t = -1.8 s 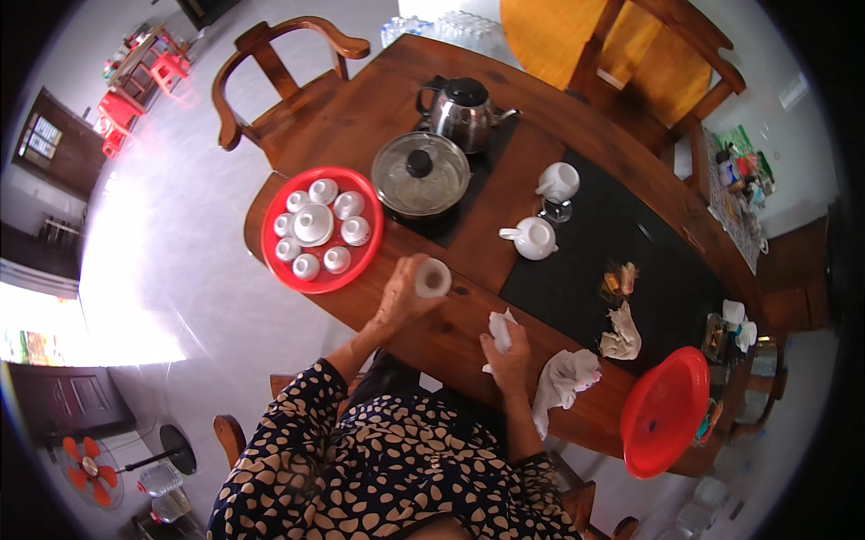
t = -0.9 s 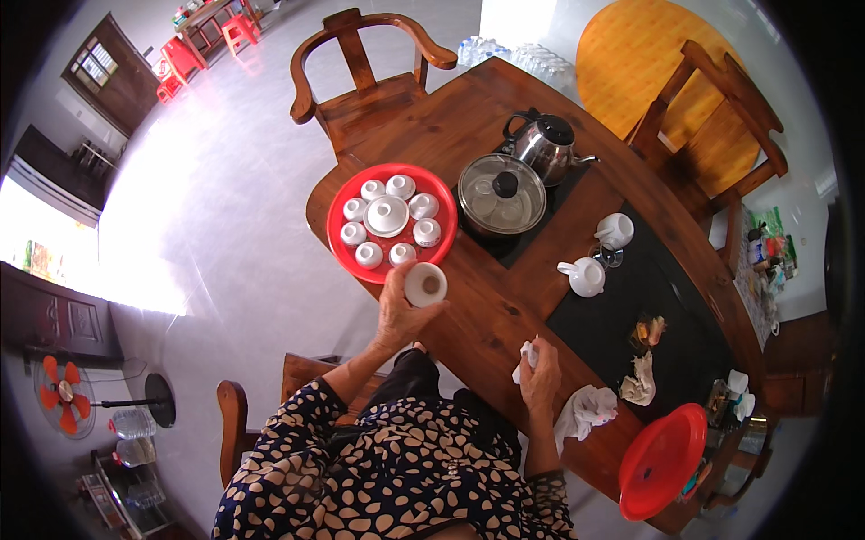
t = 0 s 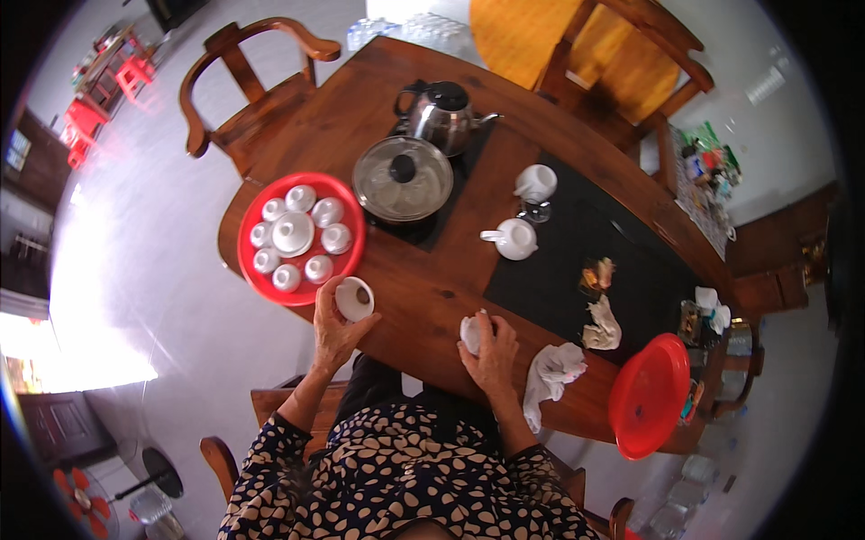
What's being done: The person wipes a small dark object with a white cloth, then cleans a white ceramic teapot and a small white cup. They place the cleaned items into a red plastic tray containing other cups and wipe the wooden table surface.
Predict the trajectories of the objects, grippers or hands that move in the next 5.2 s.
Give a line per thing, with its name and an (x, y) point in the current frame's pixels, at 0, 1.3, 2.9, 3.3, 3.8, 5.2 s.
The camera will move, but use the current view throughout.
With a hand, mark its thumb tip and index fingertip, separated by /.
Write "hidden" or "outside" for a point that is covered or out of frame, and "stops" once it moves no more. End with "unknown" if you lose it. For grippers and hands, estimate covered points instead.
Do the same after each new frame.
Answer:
white ceramic tea strainer cup: (354, 298) (440, 324) (316, 273) stops
small white cloth: (470, 333) (485, 342) (485, 342) (485, 342) (485, 342) (565, 262)
left hand: (376, 316)/(344, 278) (451, 349)/(440, 296) (314, 313)/(290, 294) (316, 318)/(295, 298) (291, 303)/(284, 301) (284, 287)/(288, 288)
right hand: (462, 345)/(479, 315) (462, 325)/(441, 308) (324, 293)/(321, 250) (321, 293)/(323, 254) (380, 300)/(388, 276) (546, 273)/(554, 254)

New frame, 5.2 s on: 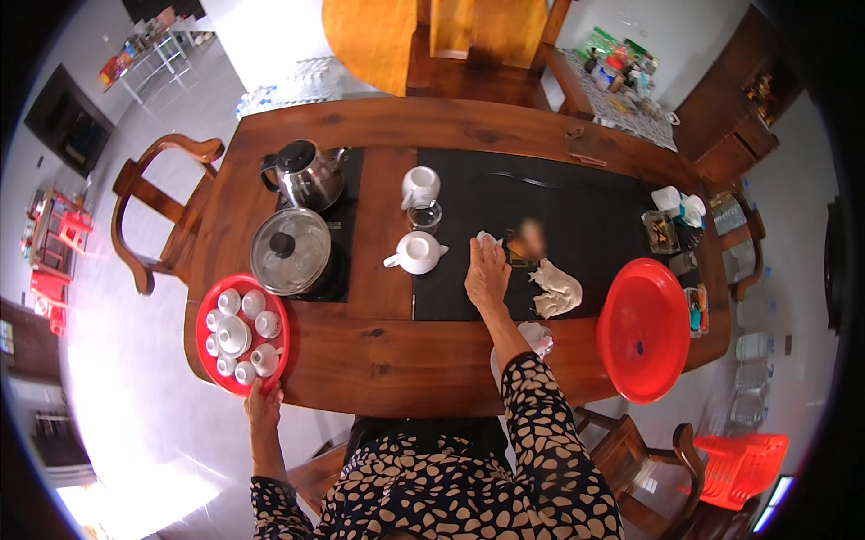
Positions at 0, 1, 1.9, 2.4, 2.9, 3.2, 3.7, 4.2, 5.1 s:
white ceramic tea strainer cup: (265, 359) (268, 398) (493, 231) (494, 205) (493, 206) (493, 206) (500, 216) (502, 226) (506, 221)
red tray with white teacups: (242, 335) (245, 360) (500, 187) (497, 171) (495, 174) (494, 175) (498, 183) (498, 194) (498, 190)
small white cloth: (488, 246) (451, 311) (468, 316) (468, 316) (468, 316) (468, 316) (468, 316) (468, 316) (464, 308)
brown tea figurine: (527, 243) (527, 243) (527, 243) (527, 243) (525, 241) (524, 246) (524, 257) stops
left hand: (257, 377)/(263, 376) (257, 417)/(266, 414) (459, 237)/(469, 244) (474, 207)/(478, 214) (472, 211)/(475, 219) (471, 212)/(474, 219) (481, 224)/(484, 233) (484, 236)/(470, 240) (475, 346)/(484, 325)
right hand: (477, 264)/(476, 243) (450, 325)/(443, 309) (553, 218)/(550, 212) (541, 193)/(539, 186) (529, 235)/(534, 228) (520, 254)/(527, 235) (521, 272)/(528, 250) (526, 270)/(539, 245) (550, 295)/(552, 282)

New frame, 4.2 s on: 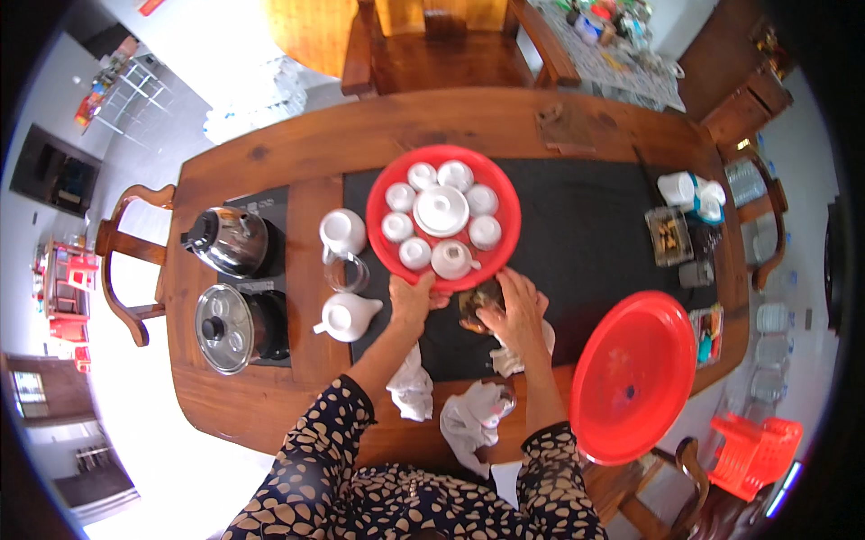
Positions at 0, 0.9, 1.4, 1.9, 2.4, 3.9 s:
small white cloth: (411, 386) (411, 365) (361, 430) (348, 441) (293, 436) (314, 455)
beige rag: (514, 354) (509, 337) (394, 367) (276, 389) (314, 399) (242, 432)
left hand: (433, 271)/(421, 273) (430, 398)/(436, 380) (383, 443)/(380, 436) (366, 451)/(360, 443) (315, 448)/(304, 439) (335, 463)/(328, 457)
right hand: (485, 310)/(501, 277) (520, 332)/(523, 315) (412, 368)/(408, 350) (298, 393)/(284, 378) (333, 399)/(323, 377) (262, 430)/(251, 430)

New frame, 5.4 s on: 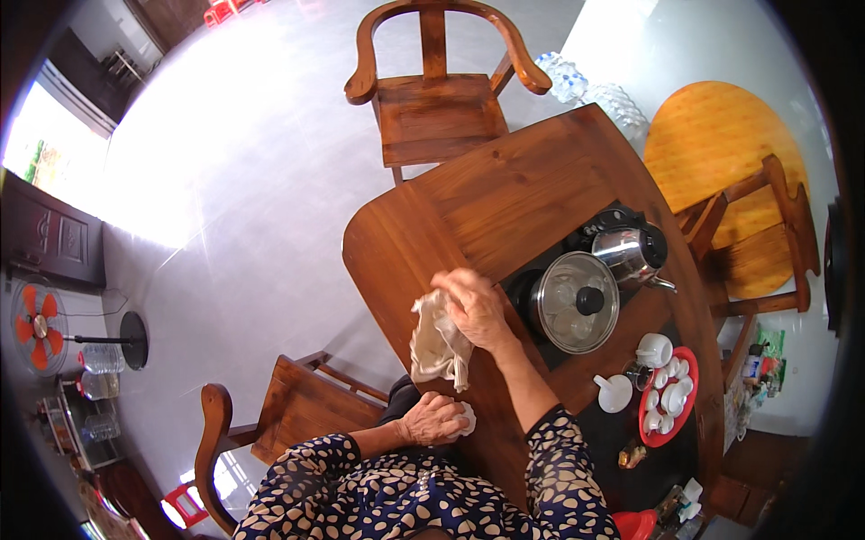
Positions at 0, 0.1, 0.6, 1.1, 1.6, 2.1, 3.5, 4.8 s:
small white cloth: (464, 418) (464, 418) (464, 422) (464, 423) (460, 424) (457, 418) (487, 374) (487, 374)
beige rag: (439, 340) (434, 335) (419, 311) (450, 210) (368, 247) (477, 327) (590, 463) (596, 459)
small clear glass dish: hidden hidden hidden hidden hidden hidden (582, 505) (599, 476)
left hand: (457, 435)/(468, 424) (457, 434)/(468, 423) (456, 438)/(468, 429) (458, 440)/(471, 431) (457, 438)/(464, 431) (444, 427)/(459, 419) (496, 396)/(524, 384) (604, 461)/(599, 460)
right hand: (453, 305)/(449, 284) (439, 312)/(446, 278) (420, 299)/(419, 279) (455, 187)/(464, 176) (353, 284)/(372, 239) (452, 352)/(482, 322) (556, 454)/(584, 452) (559, 502)/(576, 502)

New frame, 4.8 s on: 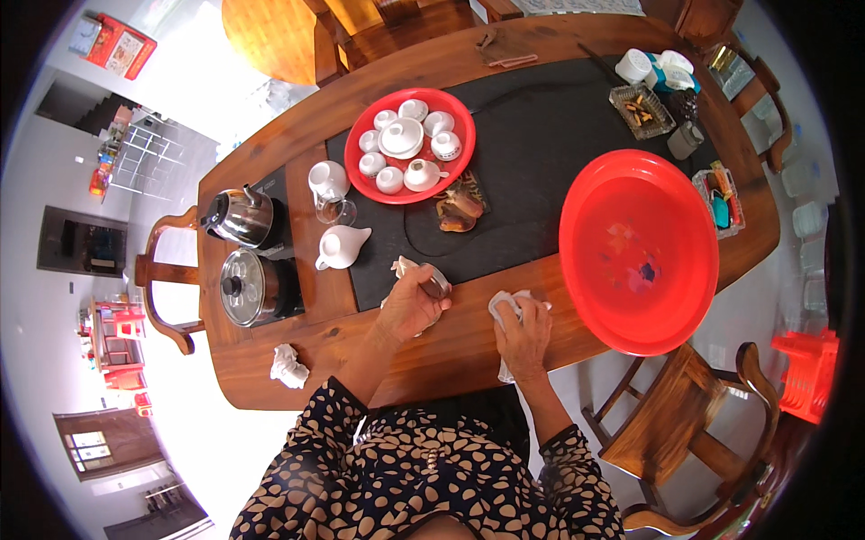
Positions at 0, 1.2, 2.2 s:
large white cloth: (508, 313) (273, 320) (292, 341)
small clear glass dish: (431, 283) (282, 303) (289, 328)
left hand: (427, 266)/(430, 268) (294, 316)/(286, 294) (292, 339)/(297, 326)
right hand: (503, 319)/(505, 301) (285, 328)/(247, 309) (305, 353)/(272, 335)

